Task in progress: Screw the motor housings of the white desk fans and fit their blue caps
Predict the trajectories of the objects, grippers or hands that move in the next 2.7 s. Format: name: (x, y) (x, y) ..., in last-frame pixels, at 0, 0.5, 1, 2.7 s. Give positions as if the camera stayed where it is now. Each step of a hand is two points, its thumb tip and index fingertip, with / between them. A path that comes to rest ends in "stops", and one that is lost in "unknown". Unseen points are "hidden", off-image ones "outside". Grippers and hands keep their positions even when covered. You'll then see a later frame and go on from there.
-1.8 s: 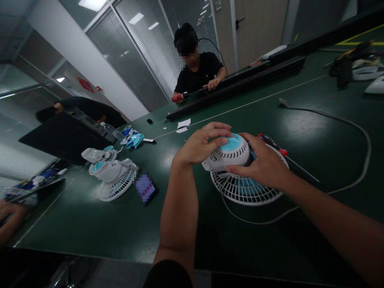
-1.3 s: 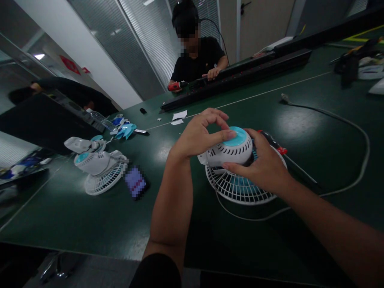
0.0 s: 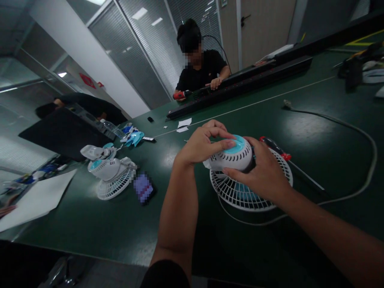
left hand: (234, 145)/(233, 142) (237, 139)/(228, 142) (238, 141)/(229, 143) (228, 137)/(220, 137)
right hand: (225, 169)/(240, 140) (241, 163)/(252, 137) (285, 159)/(282, 154) unknown

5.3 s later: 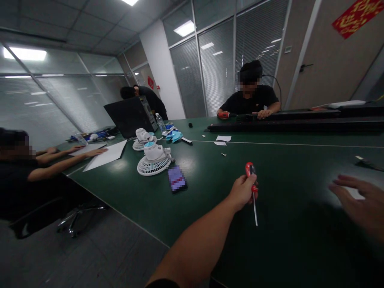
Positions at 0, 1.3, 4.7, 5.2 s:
red and black screwdriver: (254, 190) (260, 202) (256, 198) (258, 196)
left hand: (254, 176)/(257, 183) (271, 192)/(267, 197) (266, 188)/(266, 195) (273, 193)/(266, 192)
right hand: (331, 186)/(333, 186) (311, 201)/(311, 195) unknown

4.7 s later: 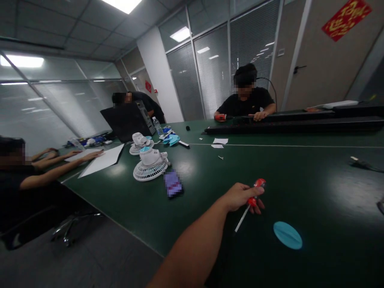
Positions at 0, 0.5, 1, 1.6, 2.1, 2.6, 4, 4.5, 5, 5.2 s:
white desk fan: hidden hidden hidden (283, 196) (281, 199) (281, 199) (290, 199) (293, 205) stops
red and black screwdriver: (252, 202) (254, 200) (252, 198) (245, 192) (244, 192) (245, 179) hidden hidden (289, 137) (287, 139)
left hand: (261, 191)/(261, 199) (268, 196)/(261, 196) (260, 186)/(260, 195) (248, 174)/(250, 193) (247, 173)/(247, 190) (240, 160)/(249, 178) (300, 195)/(288, 170) (301, 203)/(295, 176) (292, 153)/(280, 151) (290, 153)/(280, 154)

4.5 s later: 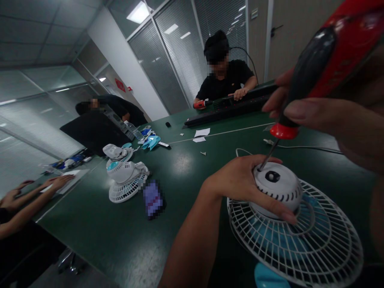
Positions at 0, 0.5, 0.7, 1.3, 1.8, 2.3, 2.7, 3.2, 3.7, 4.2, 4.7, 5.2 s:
red and black screwdriver: hidden (266, 125) (263, 129) (249, 128) (256, 127) (250, 128) (256, 126) (249, 128) (257, 128) (249, 129) (254, 128) (253, 125)
left hand: (298, 222)/(285, 171) (273, 150)/(259, 144) (272, 149)/(260, 148) (263, 148)/(265, 146) (273, 151)/(262, 149) (263, 151)/(266, 150) (272, 149)/(261, 147) (263, 149)/(268, 148) (272, 147)/(260, 146) (265, 147)/(263, 145) (269, 150)/(265, 147) (270, 146)/(254, 146)

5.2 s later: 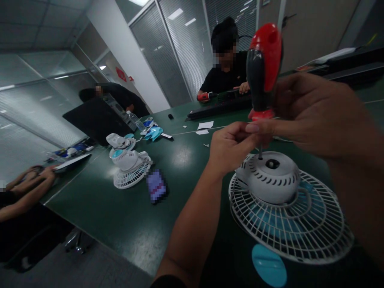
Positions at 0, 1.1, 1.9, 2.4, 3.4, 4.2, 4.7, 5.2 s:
left hand: (277, 134)/(261, 135) (271, 133)/(269, 135) (274, 134)/(259, 135) (282, 140)/(265, 135) (281, 139)/(261, 136) (286, 142)/(268, 141) (274, 137)/(273, 146) (284, 140)/(262, 137)
right hand: (245, 129)/(255, 100) (256, 105)/(240, 99) (251, 116)/(242, 99) (249, 126)/(265, 95) (243, 127)/(251, 103) (247, 124)/(254, 105) (264, 113)/(247, 99) (248, 124)/(250, 107)

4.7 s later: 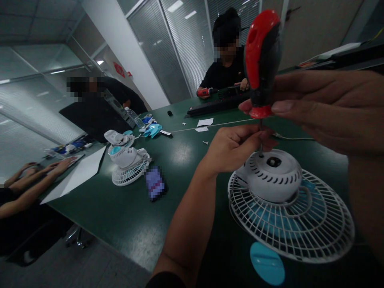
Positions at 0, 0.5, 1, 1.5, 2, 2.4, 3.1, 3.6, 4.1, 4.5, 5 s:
red and black screwdriver: (261, 110) (269, 107) (271, 112) (271, 108) (262, 113) (268, 108) (262, 110) (269, 106) (266, 107) (267, 104) (269, 106)
left hand: (277, 133)/(275, 143) (287, 137)/(263, 133) (280, 136)/(275, 139) (290, 148)/(263, 141) (279, 142)/(276, 146) (278, 142)/(272, 139) (274, 136)/(273, 138) (289, 139)/(263, 139) (285, 136)/(268, 142) (285, 134)/(273, 139) (282, 139)/(274, 141)
right hand: (267, 106)/(249, 92) (249, 119)/(252, 101) (267, 117)/(253, 91) (248, 122)/(256, 97) (262, 109)/(246, 97) (249, 122)/(252, 101) (263, 105)/(248, 96) (245, 119)/(251, 94) (255, 115)/(250, 88) (254, 113)/(249, 84) (257, 116)/(252, 90)

